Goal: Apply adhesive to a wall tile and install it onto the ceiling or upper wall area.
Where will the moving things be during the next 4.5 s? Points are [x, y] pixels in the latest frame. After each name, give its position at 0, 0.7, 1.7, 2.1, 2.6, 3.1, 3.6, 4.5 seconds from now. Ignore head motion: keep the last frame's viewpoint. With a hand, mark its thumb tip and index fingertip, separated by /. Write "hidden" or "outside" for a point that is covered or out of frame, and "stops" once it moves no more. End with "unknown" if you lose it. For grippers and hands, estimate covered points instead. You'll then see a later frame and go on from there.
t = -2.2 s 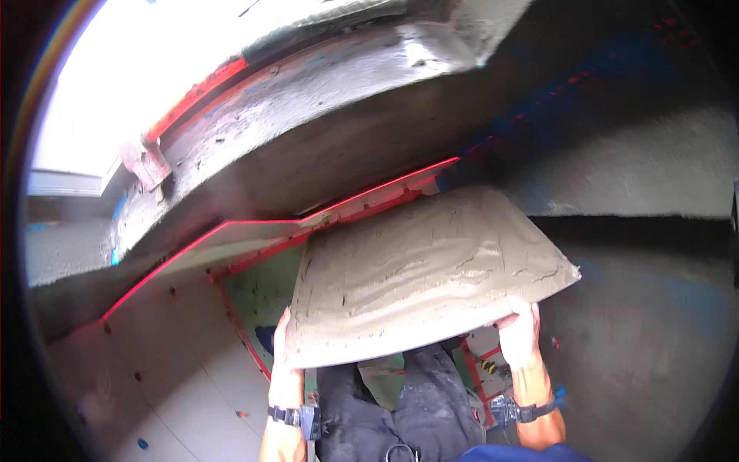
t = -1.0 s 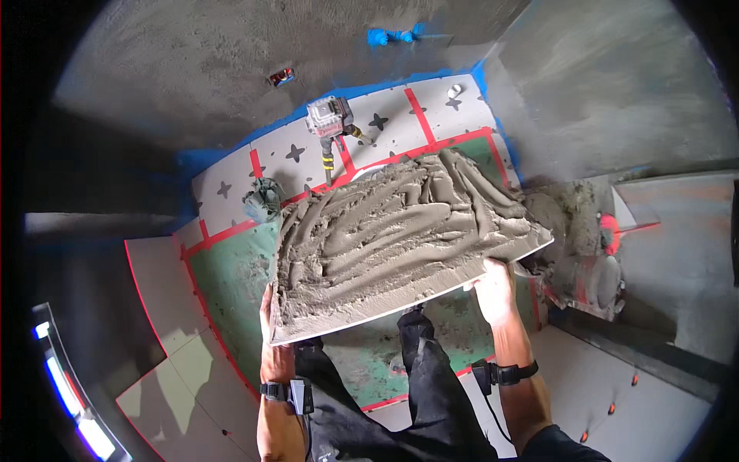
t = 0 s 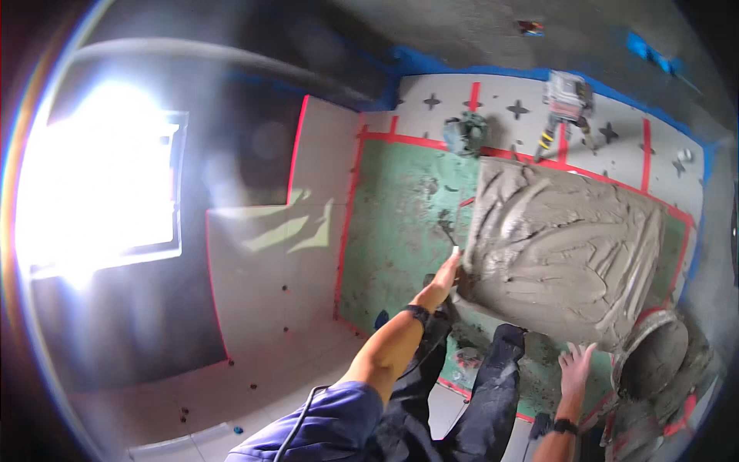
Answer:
red-handled mortar trowel: [604, 407] [604, 407] [660, 368] [651, 340] [659, 334] [635, 365] [663, 376] [674, 379]
left hand: [454, 252]/[461, 255] [406, 333]/[402, 335] [489, 359]/[483, 356] [510, 372]/[506, 375] [514, 361]/[507, 363] [462, 354]/[465, 355] [408, 344]/[405, 348] [489, 362]/[482, 360]
right hand: [595, 346]/[578, 343] [585, 390]/[590, 394] [630, 391]/[633, 387] [621, 355]/[624, 352] [619, 350]/[621, 352] [575, 393]/[581, 398] [618, 402]/[626, 400] [624, 400]/[626, 401]

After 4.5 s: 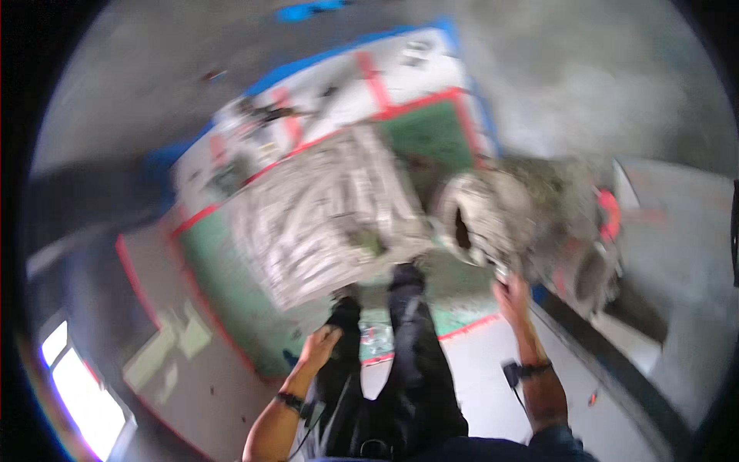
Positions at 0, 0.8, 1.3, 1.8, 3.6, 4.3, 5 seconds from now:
red-handled mortar trowel: [493, 240] [365, 278] [358, 273] [360, 290] [364, 200] [335, 229] [297, 243]
left hand: [338, 334]/[338, 335] [308, 363]/[311, 366] [305, 359]/[309, 360] [313, 357]/[318, 358] [308, 359]/[313, 361] [311, 357]/[317, 358] [304, 355]/[310, 358]
right hand: [496, 283]/[501, 282] [404, 290]/[395, 302] [382, 304]/[398, 296] [379, 321]/[393, 315] [383, 238]/[395, 237] [353, 251]/[365, 253] [323, 265]/[338, 264]

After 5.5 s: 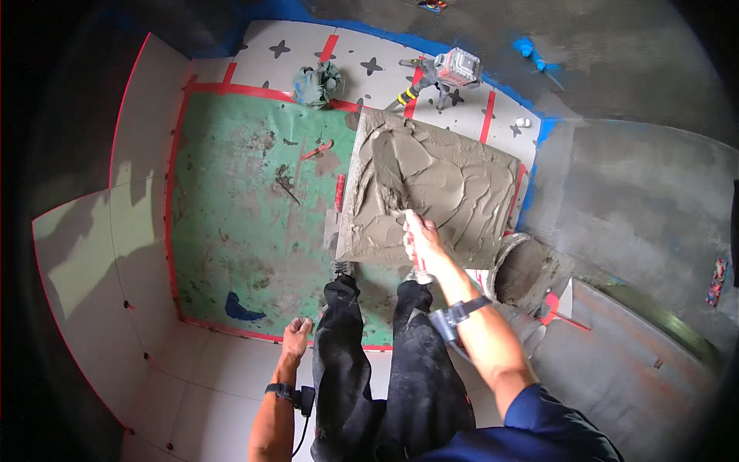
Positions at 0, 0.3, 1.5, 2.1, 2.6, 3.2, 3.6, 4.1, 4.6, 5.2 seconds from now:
red-handled mortar trowel: [394, 185] [396, 256] [455, 292] [467, 288] [428, 272] [430, 194] [457, 216] [512, 224] [503, 214] [494, 223]
left hand: [309, 321]/[311, 326] [316, 319]/[318, 323] [307, 320]/[305, 324] [318, 313]/[310, 311] [348, 312]/[345, 312] [309, 327]/[310, 322] [320, 320]/[323, 316] [345, 310]/[340, 312] [400, 324]/[398, 325] [422, 317]/[416, 318]
right hand: [409, 213]/[408, 230] [423, 274]/[430, 277] [460, 313]/[452, 321] [475, 316]/[479, 319] [441, 302]/[442, 303] [438, 228]/[431, 238] [465, 248]/[467, 248] [518, 248]/[509, 246] [505, 238]/[500, 232] [501, 241]/[493, 250]

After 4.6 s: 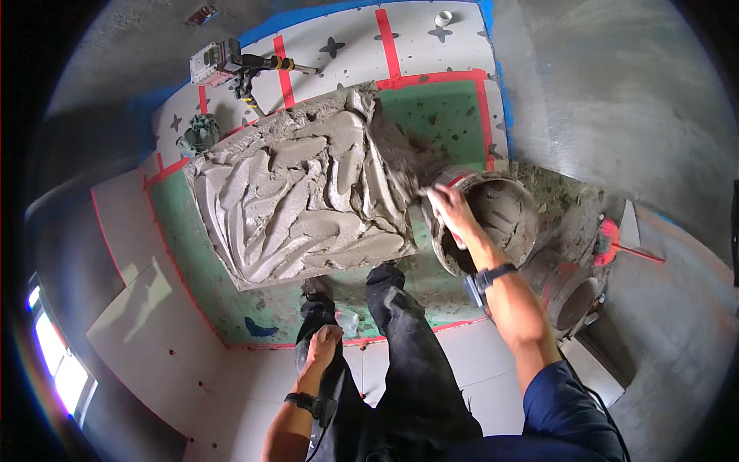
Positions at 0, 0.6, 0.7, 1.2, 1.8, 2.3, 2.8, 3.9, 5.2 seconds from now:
red-handled mortar trowel: [401, 167] [387, 189] [381, 187] [415, 231] [370, 277] [408, 272] [397, 223] [414, 166] [374, 326]
left hand: [327, 338]/[329, 338] [332, 332]/[333, 332] [334, 330]/[335, 331] [324, 336]/[324, 335] [312, 324]/[313, 325] [316, 343]/[316, 341] [333, 353]/[334, 353] [335, 341]/[333, 340] [247, 337]/[253, 335]
right hand: [412, 201]/[415, 192] [403, 211]/[400, 226] [411, 207]/[407, 222] [406, 293]/[417, 291] [392, 286]/[394, 279] [449, 287]/[456, 282] [416, 250]/[424, 257] [440, 191]/[440, 205] [399, 349]/[420, 342]

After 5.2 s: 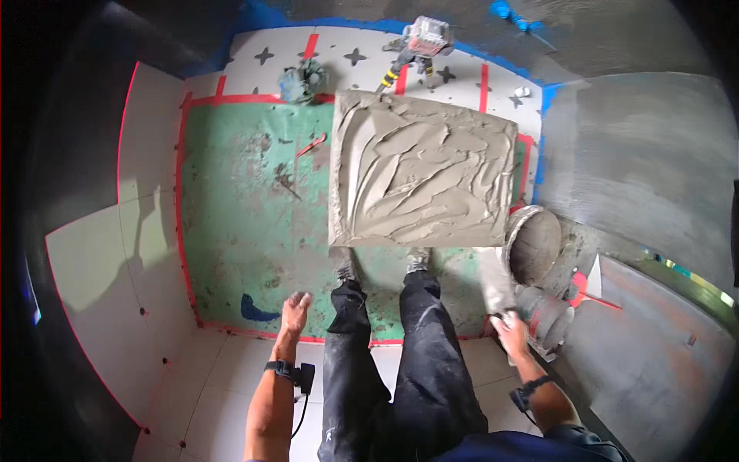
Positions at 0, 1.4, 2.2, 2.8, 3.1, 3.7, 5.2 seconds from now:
large white wall tile with mortar-coated back: [419, 173] [450, 167] [462, 128] [448, 120] [352, 144] [158, 123] [98, 106]
red-handled mortar trowel: [498, 286] [534, 267] hidden hidden hidden hidden hidden
left hand: [312, 295]/[313, 297] [340, 218]/[347, 223] [338, 137]/[356, 129] [324, 140]/[340, 133] [260, 175]/[270, 163] [150, 177]/[154, 159] [121, 198]/[124, 180]
right hand: [490, 318]/[502, 316] [578, 181]/[559, 188] [622, 118]/[588, 119] [599, 108]/[592, 106] [508, 7]/[495, 14] unknown

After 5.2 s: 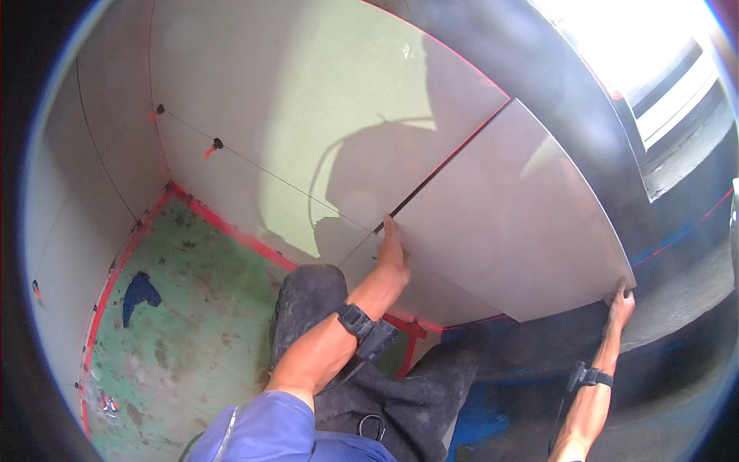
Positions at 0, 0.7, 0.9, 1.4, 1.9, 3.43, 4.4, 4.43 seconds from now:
large white wall tile with mortar-coated back: [508, 225] [506, 224] [499, 218] [492, 232] [481, 232] [511, 214] [510, 243] [509, 245]
left hand: [386, 217]/[402, 227] [385, 219]/[394, 238] [375, 220]/[386, 236] [357, 213]/[369, 221] [372, 211]/[375, 219] [495, 224]/[469, 172] [488, 223]/[512, 168] [488, 225]/[514, 171]
right hand: [624, 277]/[617, 287] [622, 274]/[614, 284] [619, 273]/[612, 281] [613, 276]/[608, 287] [616, 279]/[612, 288] [633, 290]/[638, 290] [458, 299]/[461, 296] [458, 300]/[461, 297]

